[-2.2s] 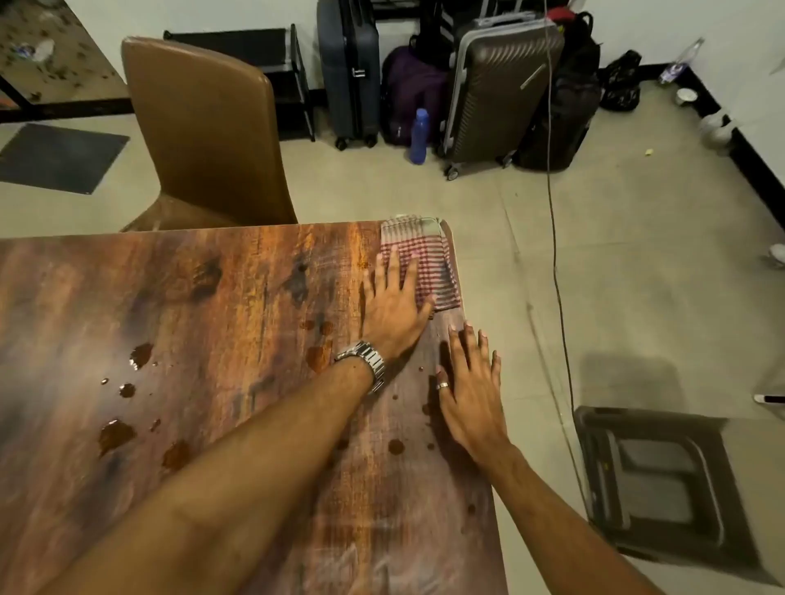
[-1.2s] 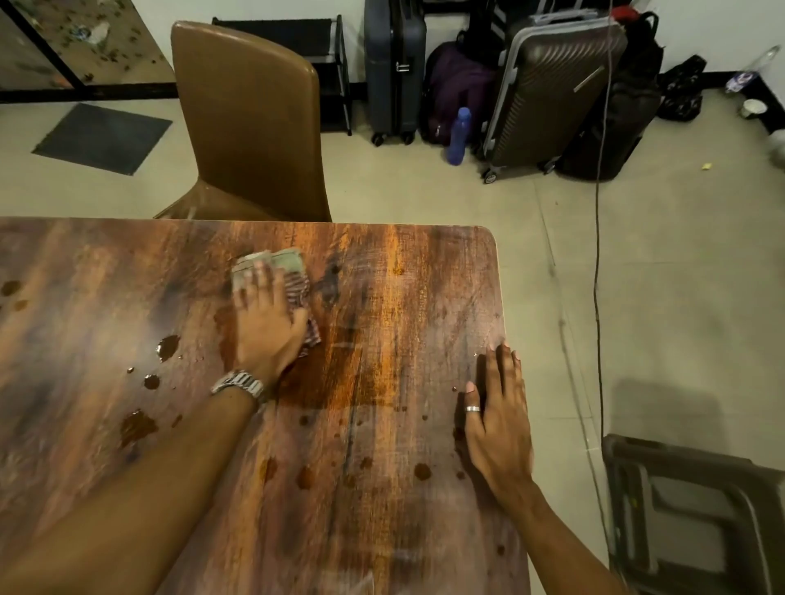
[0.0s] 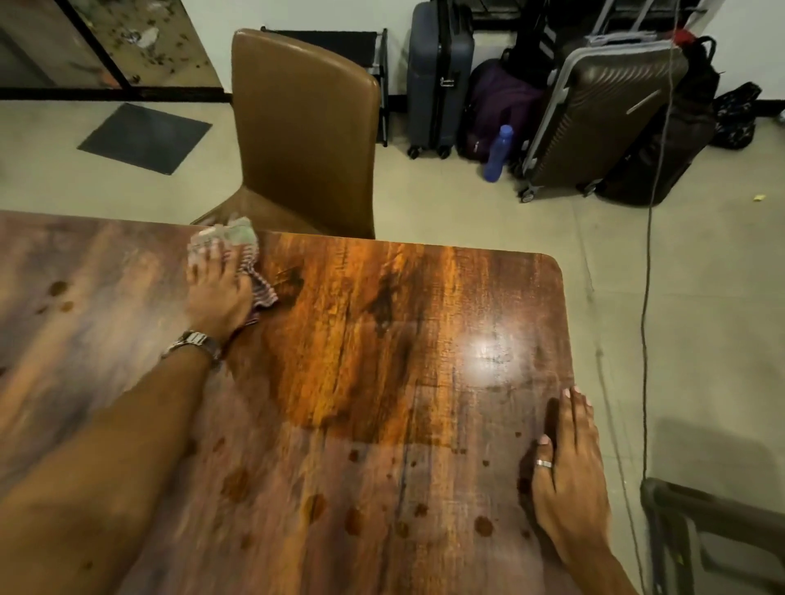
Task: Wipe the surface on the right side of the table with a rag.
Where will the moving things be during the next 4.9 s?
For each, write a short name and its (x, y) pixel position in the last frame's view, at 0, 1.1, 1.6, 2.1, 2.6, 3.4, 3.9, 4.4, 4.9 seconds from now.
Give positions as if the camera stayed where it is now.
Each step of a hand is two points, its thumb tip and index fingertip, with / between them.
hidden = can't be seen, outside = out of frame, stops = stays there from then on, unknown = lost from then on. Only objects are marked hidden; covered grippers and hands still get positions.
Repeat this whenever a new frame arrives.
red checkered rag: (231, 266) (318, 315) (162, 294) (295, 252) (510, 319) (315, 429) (114, 452) (454, 429) (567, 504)
left hand: (246, 276)/(234, 248) (334, 324)/(327, 287) (180, 290)/(166, 264) (306, 245)/(300, 220) (531, 338)/(524, 299) (331, 452)/(329, 397) (134, 458)/(120, 420) (479, 452)/(469, 398) (602, 553)/(595, 487)
right hand: (546, 434)/(571, 392) (538, 442)/(560, 394) (476, 438)/(486, 389) (473, 434)/(484, 386) (575, 443)/(597, 395) (530, 587)/(544, 531) (411, 558)/(429, 495) (621, 592)/(641, 538) outside/(648, 560)

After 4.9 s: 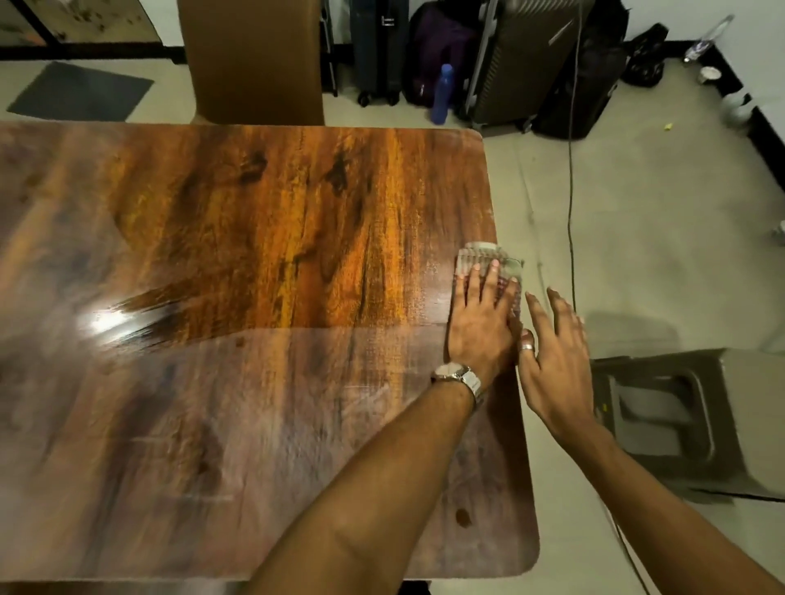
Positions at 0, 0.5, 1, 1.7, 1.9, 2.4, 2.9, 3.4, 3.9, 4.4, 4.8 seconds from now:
red checkered rag: (489, 292) (290, 313) (58, 382) (461, 349) (498, 360) (466, 477) (145, 437) (227, 434) (515, 471) (518, 489) (347, 507)
left hand: (514, 316)/(509, 276) (300, 330)/(303, 297) (84, 386)/(70, 354) (486, 365)/(474, 323) (541, 418)/(513, 347) (479, 513)/(477, 454) (163, 453)/(157, 408) (253, 439)/(235, 392) (537, 521)/(528, 460) (543, 548)/(537, 486) (359, 534)/(353, 474)
right hand: (526, 332)/(537, 292) (414, 356)/(415, 320) (393, 340)/(393, 315) (528, 320)/(524, 295) (528, 332)/(524, 306) (486, 366)/(484, 342) (411, 405)/(421, 362) (418, 359)/(418, 335) (453, 358)/(446, 341) (445, 362)/(444, 346) (432, 389)/(440, 361)

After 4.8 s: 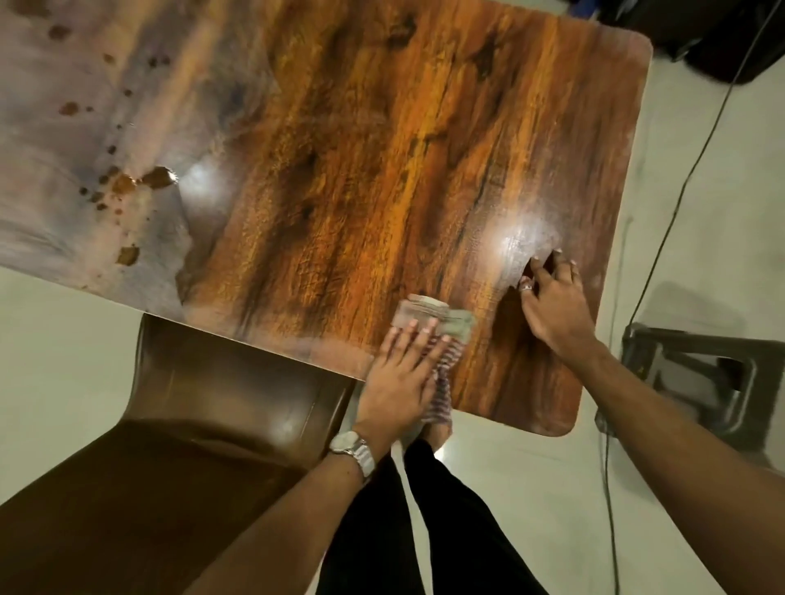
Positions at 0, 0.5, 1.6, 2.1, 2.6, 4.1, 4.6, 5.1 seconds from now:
red checkered rag: (428, 353) (150, 277) (574, 396) (411, 330) (476, 264) hidden (408, 41) (381, 254)
left hand: (433, 374)/(438, 332) (163, 286)/(152, 258) (570, 434)/(600, 406) (403, 351)/(421, 314) (498, 278)/(484, 239) unknown
right hand: (526, 283)/(536, 264) (517, 291)/(528, 272) (556, 260)/(548, 255) (557, 267)/(547, 258) (540, 286)/(541, 267) unknown

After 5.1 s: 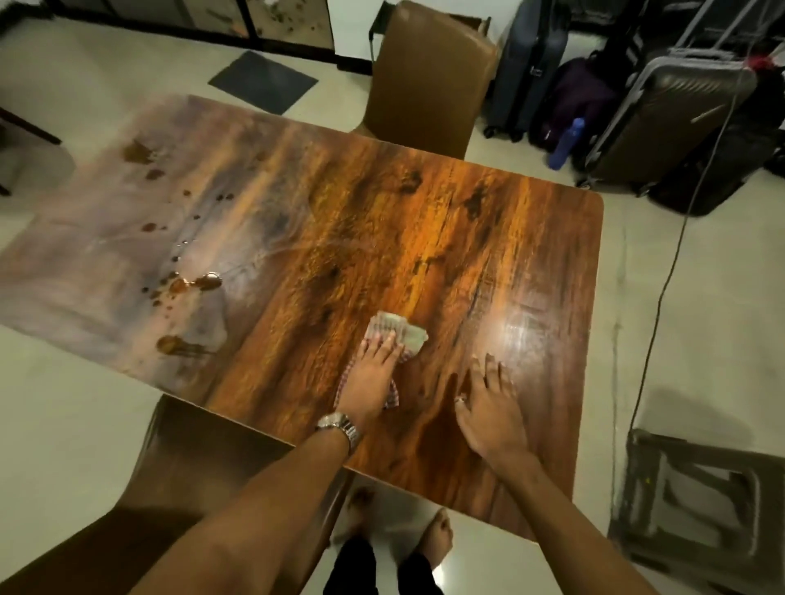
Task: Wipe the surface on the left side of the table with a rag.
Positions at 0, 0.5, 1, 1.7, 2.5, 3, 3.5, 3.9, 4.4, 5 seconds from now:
red checkered rag: (385, 353) (262, 428) outside outside outside (46, 280) (218, 370) (214, 327) (27, 261) (156, 329)
left hand: (387, 375)/(396, 335) (246, 440)/(266, 406) outside outside outside (44, 291)/(54, 265) (242, 386)/(263, 353) (221, 338)/(236, 312) (5, 253)/(2, 243) (189, 355)/(197, 321)
right hand: (457, 390)/(479, 350) (339, 461)/(363, 401) outside/(6, 502) outside (6, 313)/(41, 280) (65, 321)/(90, 288) (199, 379)/(242, 358) (214, 380)/(250, 359) (188, 331)/(214, 312) (204, 335)/(233, 320)

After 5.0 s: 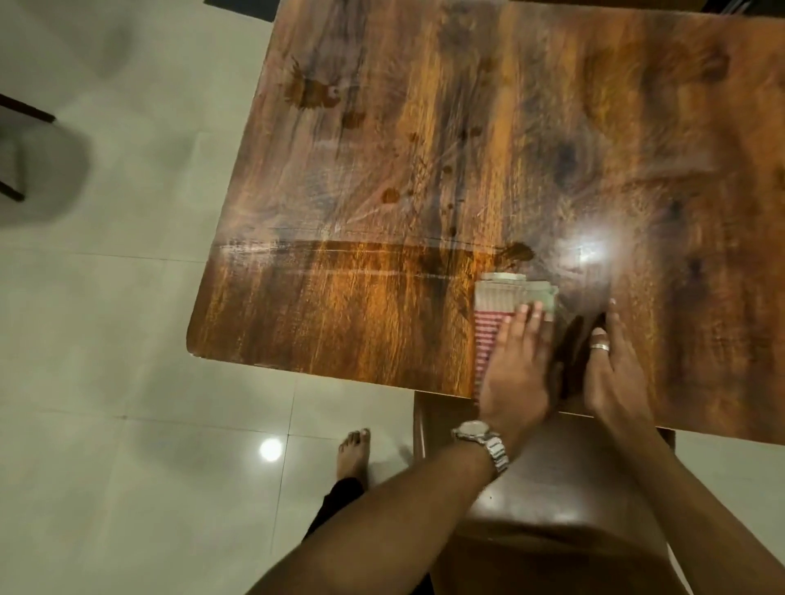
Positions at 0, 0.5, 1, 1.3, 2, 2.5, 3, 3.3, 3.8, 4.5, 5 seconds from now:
red checkered rag: (512, 334) (339, 284) (323, 272) (281, 294) (465, 281) (573, 234) (258, 211) (246, 212) (365, 225) (272, 189) (340, 148)
left hand: (555, 358)/(542, 311) (370, 295)/(352, 252) (295, 269)/(284, 222) (337, 353)/(338, 330) (509, 285)/(503, 244) (615, 238)/(611, 202) (277, 192)/(266, 165) (256, 192)/(240, 167) (395, 217)/(382, 183) (295, 161)/(276, 138) (376, 126)/(361, 101)
right hand: (602, 330)/(613, 301) (526, 335)/(537, 305) (461, 327)/(471, 295) (463, 328)/(471, 296) (576, 333)/(597, 302) (629, 345)/(644, 318) (462, 273)/(478, 252) (464, 280)/(480, 252) (470, 274)/(480, 252) (468, 240)/(480, 221) (493, 235)/(500, 211)

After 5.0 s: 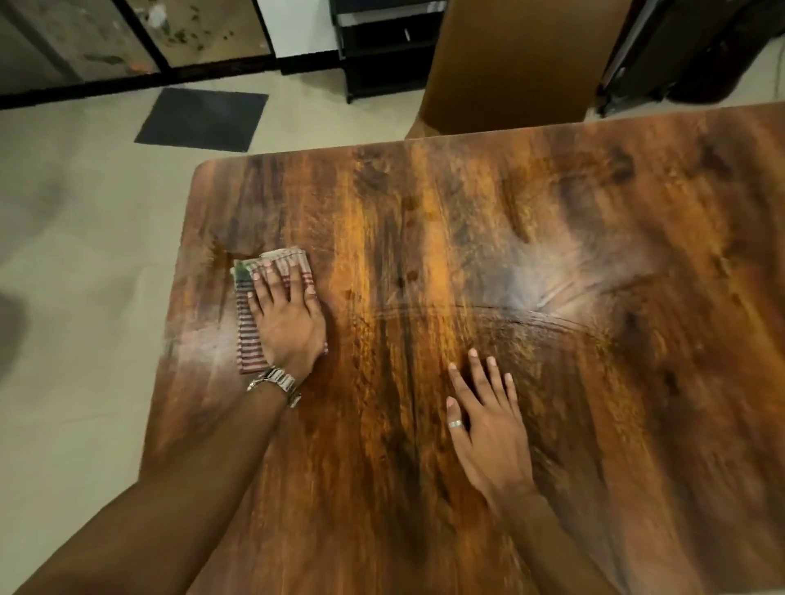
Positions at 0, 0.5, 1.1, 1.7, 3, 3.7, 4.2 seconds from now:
red checkered rag: (276, 309) (545, 293) (492, 240) (193, 319) (448, 191) (500, 151) (253, 187)
left hand: (307, 292)/(288, 266) (594, 296)/(577, 255) (526, 239)/(516, 212) (211, 295)/(197, 272) (483, 192)/(471, 165) (529, 139)/(519, 121) (273, 154)/(265, 147)
right hand: (455, 398)/(455, 363) (624, 399)/(629, 369) (555, 372)/(562, 347) (386, 312)/(397, 288) (477, 301)/(484, 277) (495, 306)/(504, 276) (493, 313)/(502, 281)

